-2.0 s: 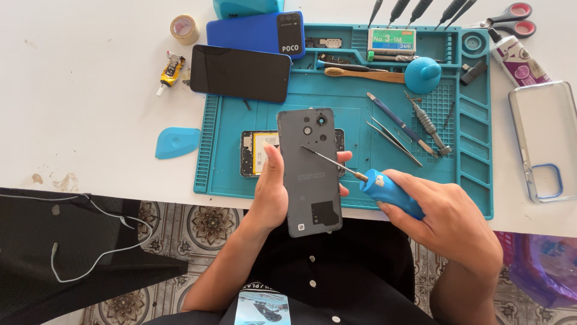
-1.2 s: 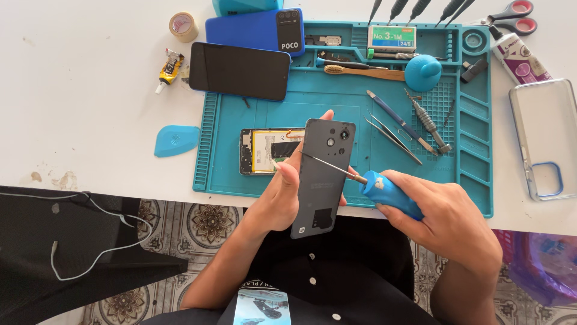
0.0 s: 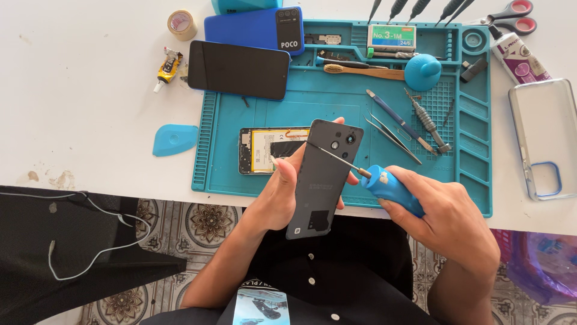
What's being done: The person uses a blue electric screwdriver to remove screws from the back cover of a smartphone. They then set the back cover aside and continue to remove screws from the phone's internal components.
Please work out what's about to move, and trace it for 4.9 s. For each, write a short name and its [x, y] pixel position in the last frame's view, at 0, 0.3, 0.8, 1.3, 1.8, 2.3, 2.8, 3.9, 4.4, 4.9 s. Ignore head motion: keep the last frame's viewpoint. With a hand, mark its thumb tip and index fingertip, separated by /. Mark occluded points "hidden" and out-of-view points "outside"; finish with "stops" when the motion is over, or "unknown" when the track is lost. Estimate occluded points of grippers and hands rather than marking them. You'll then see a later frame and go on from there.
dark gray phone back cover: [323, 179] [323, 179] [323, 178] [324, 177] [321, 178] [323, 179] [326, 179] [324, 178] [323, 177] [352, 182]
blue electric screwdriver: [388, 187] [388, 186] [387, 185] [388, 183] [410, 180] [390, 191] [390, 190] [389, 189] [395, 189] [406, 168]
left hand: [277, 163]/[337, 123] [277, 162]/[337, 123] [279, 161]/[337, 123] [283, 159]/[338, 124] [284, 152]/[333, 118] [298, 149]/[332, 117] [307, 152]/[335, 121] [306, 151]/[335, 122] [299, 150]/[337, 120] [342, 159]/[351, 149]
right hand: [382, 204]/[385, 171] [382, 203]/[387, 170] [381, 202]/[387, 169] [381, 199]/[390, 166] [403, 193]/[407, 161] [382, 208]/[387, 167] [382, 206]/[387, 165] [380, 205]/[390, 162] [385, 206]/[395, 166] [370, 187]/[391, 161]

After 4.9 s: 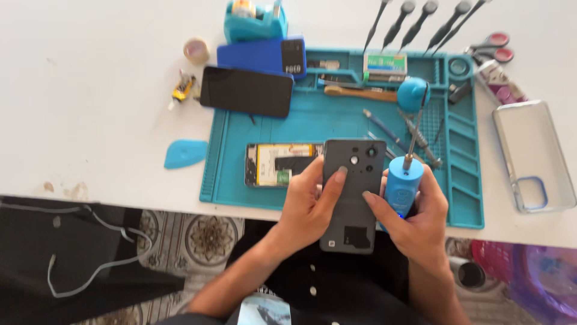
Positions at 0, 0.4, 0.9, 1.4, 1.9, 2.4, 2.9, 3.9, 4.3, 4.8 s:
dark gray phone back cover: [352, 196] [346, 199] [342, 209] [346, 238] [379, 201] [392, 200] [392, 200] [241, 135] [218, 149] [212, 153]
blue electric screwdriver: [402, 183] [396, 187] [384, 174] [348, 184] [425, 176] [433, 176] [434, 176] [391, 172] [363, 216] [349, 198]
left hand: [342, 173]/[351, 164] [318, 159]/[319, 156] [303, 165]/[312, 171] [302, 177]/[308, 177] [173, 125]/[165, 124] [171, 138]/[169, 137] [170, 144]/[166, 129] [233, 150]/[241, 116] [226, 168]/[234, 130] [243, 156]/[241, 132]
right hand: [369, 201]/[388, 176] [361, 200]/[377, 180] [357, 190]/[363, 167] [344, 209]/[324, 190] [398, 194]/[405, 168] [410, 191]/[412, 172] [410, 191]/[412, 172] [384, 187]/[388, 149] [364, 234]/[353, 188] [352, 216]/[332, 171]

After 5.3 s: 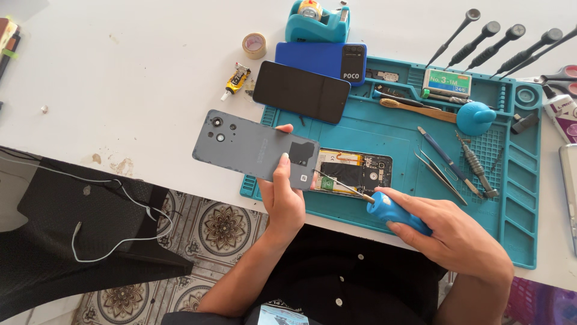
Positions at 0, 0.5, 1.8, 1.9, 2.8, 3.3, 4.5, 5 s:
dark gray phone back cover: [256, 150] [256, 147] [258, 147] [258, 147] [267, 142] [270, 143] [339, 220] [354, 203]
blue electric screwdriver: [392, 212] [389, 216] [393, 207] [393, 207] [394, 203] [397, 198] [393, 201] [400, 185]
left hand: [285, 157]/[289, 131] [281, 157]/[284, 135] [277, 155]/[286, 135] [277, 156]/[287, 135] [285, 155]/[291, 135] [287, 156]/[290, 134] [336, 256]/[368, 239] [351, 236]/[383, 221]
right hand: [391, 228]/[377, 182] [389, 233]/[372, 187] [394, 226]/[382, 180] [393, 226]/[383, 181] [392, 218]/[387, 179] [397, 213]/[393, 178] [407, 217]/[411, 181] [447, 181]/[455, 176]

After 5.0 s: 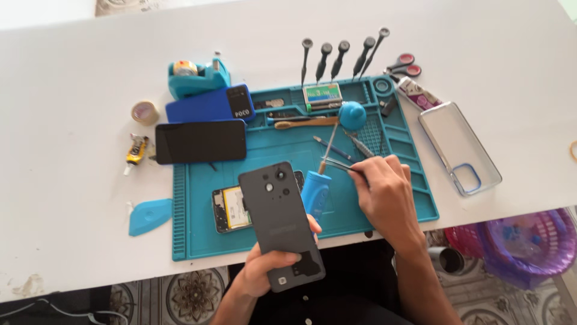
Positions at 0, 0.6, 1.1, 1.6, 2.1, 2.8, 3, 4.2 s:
dark gray phone back cover: [281, 226] [265, 229] [272, 239] [273, 239] [284, 242] [309, 268] [306, 268] [299, 256]
blue electric screwdriver: [314, 194] [302, 202] [309, 213] [310, 213] [317, 211] [347, 231] [342, 234] [329, 220]
metal tweezers: [346, 167] [345, 168] [347, 181] [347, 177] [349, 168] [379, 176] [372, 179] [351, 169]
left hand: [287, 257]/[313, 231] [272, 250]/[297, 227] [282, 258]/[306, 244] [285, 261]/[308, 247] [298, 261]/[317, 245] [335, 284]/[346, 271] [326, 283]/[338, 273] [320, 271]/[334, 256]
right hand: [352, 175]/[357, 168] [356, 177]/[346, 168] [350, 182]/[342, 178] [349, 177]/[341, 175] [352, 174]/[347, 176] [386, 180]/[376, 180] [380, 184]/[368, 183] [357, 176]/[348, 179]

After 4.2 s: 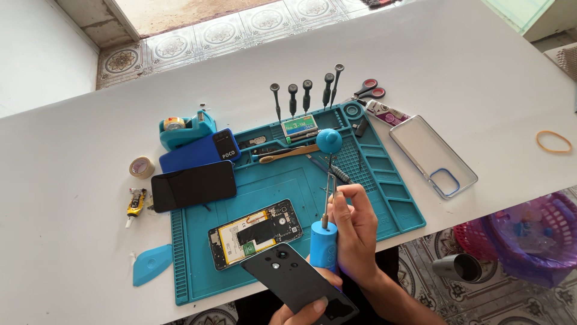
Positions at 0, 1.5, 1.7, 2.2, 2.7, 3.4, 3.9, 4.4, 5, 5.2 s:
dark gray phone back cover: [299, 287] [302, 300] [300, 298] [306, 302] [283, 299] [287, 290] [277, 295] [308, 307] [277, 261] [273, 249]
blue electric screwdriver: [324, 246] [340, 264] [339, 266] [347, 265] [337, 269] [342, 262] [332, 266] [348, 268] [295, 214] [288, 206]
metal tweezers: [334, 193] [352, 195] [348, 198] [357, 195] [352, 193] [357, 184] [340, 179] [369, 141] [329, 161] [329, 163]
left hand: [322, 299]/[335, 282] [354, 306]/[364, 294] [355, 303]/[364, 290] [355, 303]/[361, 288] [360, 304]/[364, 286] [359, 302]/[367, 301] [351, 297]/[352, 302] [344, 303]/[351, 290] [301, 269]/[307, 252] [295, 260]/[302, 242]
right hand: [340, 199]/[332, 202] [362, 198]/[352, 206] [356, 199]/[341, 206] [367, 195]/[350, 212] [363, 196]/[343, 213] [369, 187]/[349, 204] [358, 186]/[341, 206] [375, 142]/[361, 156] [327, 166]/[328, 158] [322, 166]/[322, 158]

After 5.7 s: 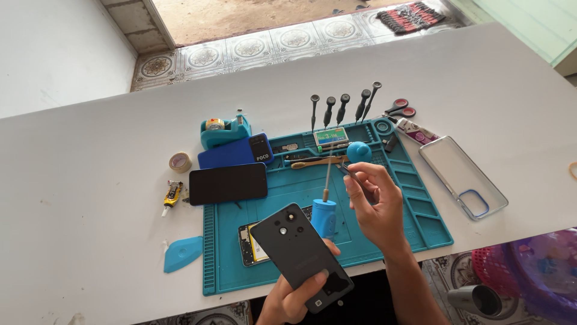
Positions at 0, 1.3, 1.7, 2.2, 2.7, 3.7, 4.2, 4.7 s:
metal tweezers: [355, 180] [362, 186] [362, 175] [358, 177] [414, 183] [408, 181] [405, 179] [407, 184]
left hand: [321, 274]/[332, 253] [322, 284]/[335, 269] [323, 283]/[335, 272] [320, 283]/[334, 270] [316, 280]/[326, 258] [316, 284]/[328, 271] [316, 285]/[329, 270] [317, 283]/[329, 276]
right hand: [346, 181]/[349, 170] [346, 183]/[346, 171] [360, 179]/[357, 164] [357, 179]/[352, 171] [415, 185]/[414, 182] [418, 189]/[396, 176] [414, 187]/[396, 170] [399, 187]/[398, 171]

